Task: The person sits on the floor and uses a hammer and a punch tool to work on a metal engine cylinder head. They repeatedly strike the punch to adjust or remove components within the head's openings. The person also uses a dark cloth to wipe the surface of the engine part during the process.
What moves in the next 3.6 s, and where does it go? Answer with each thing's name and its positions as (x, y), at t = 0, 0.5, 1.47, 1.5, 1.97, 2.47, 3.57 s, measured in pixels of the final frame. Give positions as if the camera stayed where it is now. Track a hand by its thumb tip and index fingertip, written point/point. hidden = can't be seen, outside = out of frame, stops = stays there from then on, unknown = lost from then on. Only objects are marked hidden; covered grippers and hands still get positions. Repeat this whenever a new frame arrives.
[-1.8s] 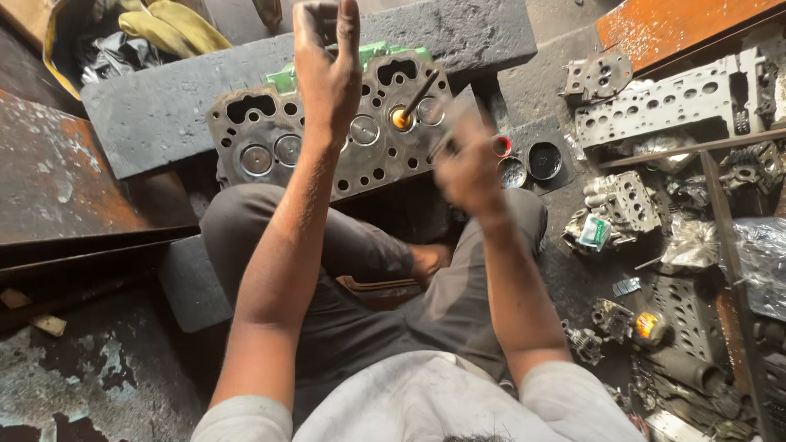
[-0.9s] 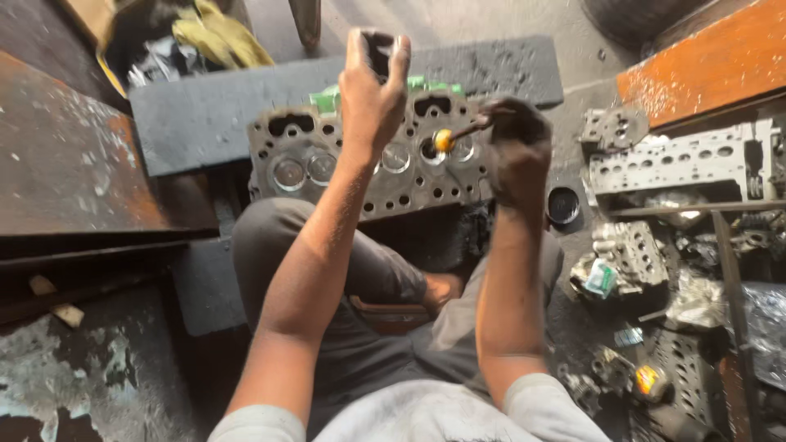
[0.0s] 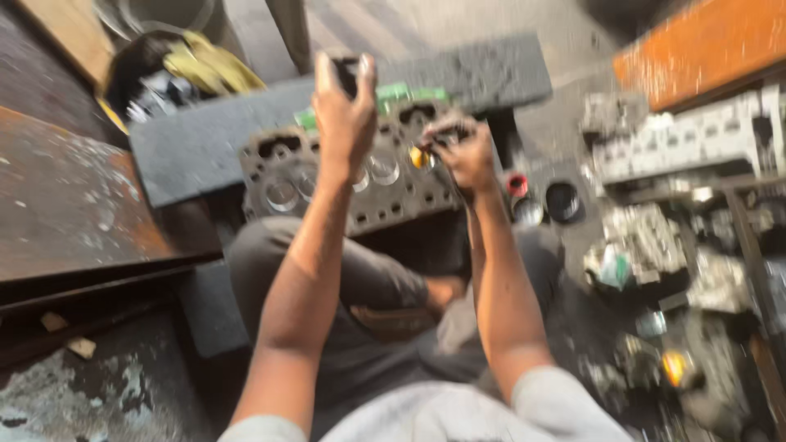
valve lapping stick with orange suction cup: (436, 145) (442, 146) (462, 126) (445, 131) (445, 130) (436, 130) (460, 131)
left hand: (368, 59)/(358, 66) (367, 58)/(346, 56) (456, 79)/(446, 44) (455, 65)/(454, 34) (473, 108)/(447, 58) (453, 112)/(460, 76) (467, 130)/(439, 94)
right hand: (432, 139)/(434, 131) (441, 138)/(433, 124) (454, 88)/(447, 104) (446, 97)/(441, 110) (430, 118)/(451, 96) (435, 113)/(471, 85) (453, 97)/(492, 66)

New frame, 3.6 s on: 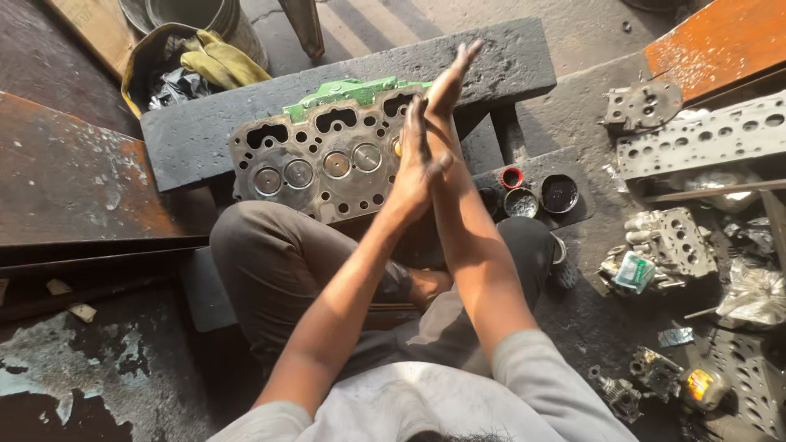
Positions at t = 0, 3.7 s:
valve lapping stick with orange suction cup: (421, 123) (396, 139)
right hand: (408, 90)/(450, 59) (405, 141)/(403, 132)

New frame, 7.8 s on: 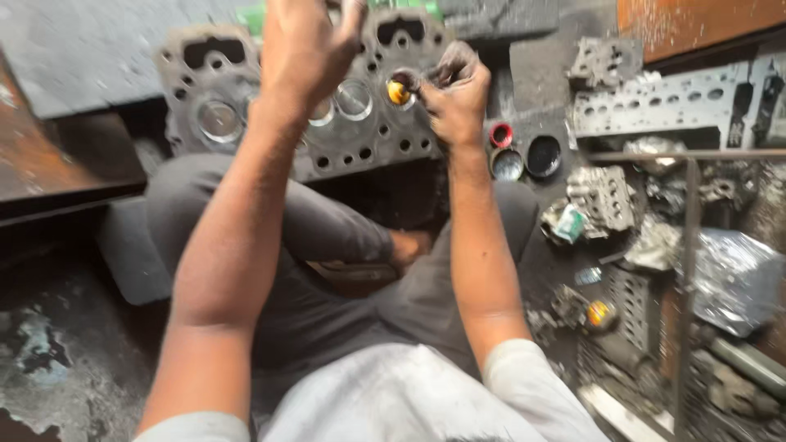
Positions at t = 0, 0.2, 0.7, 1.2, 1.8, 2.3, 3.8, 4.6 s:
valve lapping stick with orange suction cup: (424, 81) (424, 71) (423, 71) (436, 63) (436, 72) (443, 70) (419, 71) (438, 62)
left hand: outside (360, 1)/outside (427, 16)/outside (417, 28)/outside (428, 36)/outside outside outside outside
right hand: (400, 69)/(428, 71) (426, 41)/(431, 51) outside/(420, 15) (457, 8)/outside (476, 9)/outside (441, 70)/(427, 57) (429, 66)/(426, 49) (437, 59)/(438, 48)

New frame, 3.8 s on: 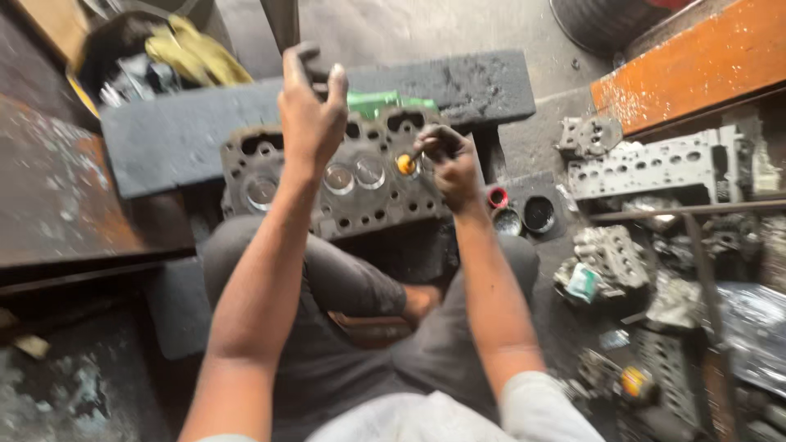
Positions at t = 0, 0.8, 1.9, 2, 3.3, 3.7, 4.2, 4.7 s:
valve lapping stick with orange suction cup: (422, 150) (437, 143) (423, 147) (428, 161) (490, 245) (490, 242) (501, 235) (520, 226)
left hand: (339, 72)/(317, 53) (344, 73)/(322, 54) (348, 74)/(327, 54) (348, 78)/(328, 58) (401, 286)/(397, 281) (409, 266)/(405, 265) (411, 258)/(409, 257) (459, 229)/(439, 219)
right hand: (430, 146)/(426, 135) (435, 141)/(435, 134) (413, 166)/(421, 140) (417, 170)/(427, 138) (502, 203)/(480, 202) (502, 200)/(480, 199) (521, 193)/(497, 189) (546, 191)/(522, 184)

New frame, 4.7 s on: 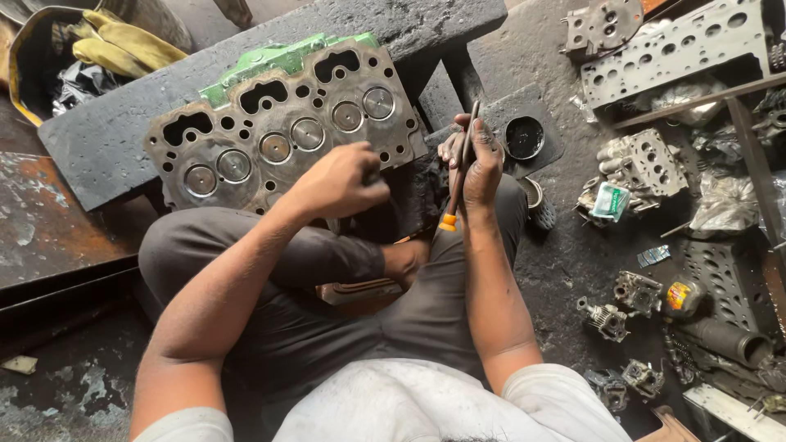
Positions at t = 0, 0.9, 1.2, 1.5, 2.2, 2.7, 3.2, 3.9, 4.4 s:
valve lapping stick with orange suction cup: (462, 168) (469, 152) (457, 150) (453, 141) (443, 224) (427, 367) (509, 413) (441, 165) (458, 147)
dark cloth: (405, 196) (342, 110) (344, 87) (349, 90) (333, 103) (331, 101) (330, 98) stops
left hand: (387, 187)/(366, 180) (407, 140)/(388, 111) (417, 139)/(393, 94) (409, 130)/(395, 84) (408, 158)/(401, 100) (404, 151)/(396, 93) (402, 154)/(397, 90) (409, 142)/(401, 87) (422, 146)/(401, 93)
right hand: (481, 122)/(457, 118) (490, 107)/(468, 104) (482, 105)/(457, 103) (487, 94)/(466, 75) unknown

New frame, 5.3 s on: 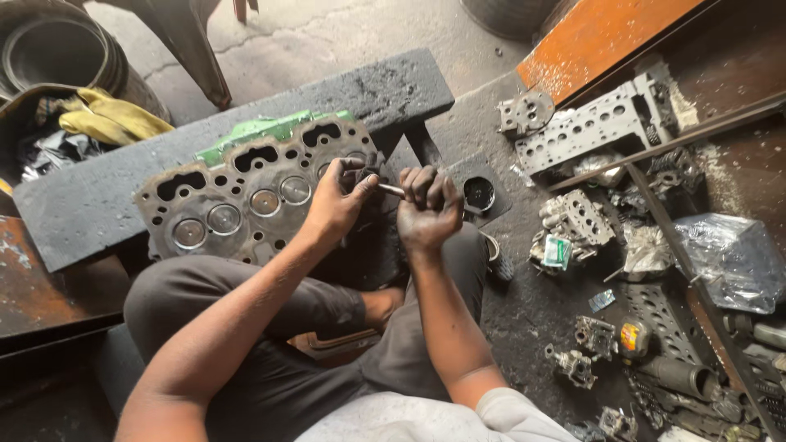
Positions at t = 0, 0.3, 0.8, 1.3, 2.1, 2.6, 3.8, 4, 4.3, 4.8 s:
valve lapping stick with orange suction cup: (395, 192) (401, 209) (364, 223) (400, 142) (364, 141) (364, 147) (357, 146) (364, 143) (370, 138) (366, 148)
dark cloth: (360, 184) (365, 175) (323, 168) (266, 195) (270, 206) (283, 201) (279, 206) (277, 207) (283, 204) (284, 204)
left hand: (377, 179)/(366, 167) (367, 169)/(376, 166) (339, 159)/(325, 168) (287, 160)/(264, 158) (282, 186)/(282, 176) (292, 201)/(277, 172) (297, 201)/(272, 158) (292, 201)/(265, 163) (277, 203)/(258, 172) (280, 200)/(262, 174)
right hand: (451, 178)/(439, 204) (408, 211)/(400, 223) (324, 227)/(347, 230) (403, 116)/(406, 143) (351, 116)/(358, 133) (351, 130)/(356, 132) (355, 127)/(354, 125) (368, 127)/(372, 121) (382, 131)/(370, 124) (358, 137)/(365, 134)

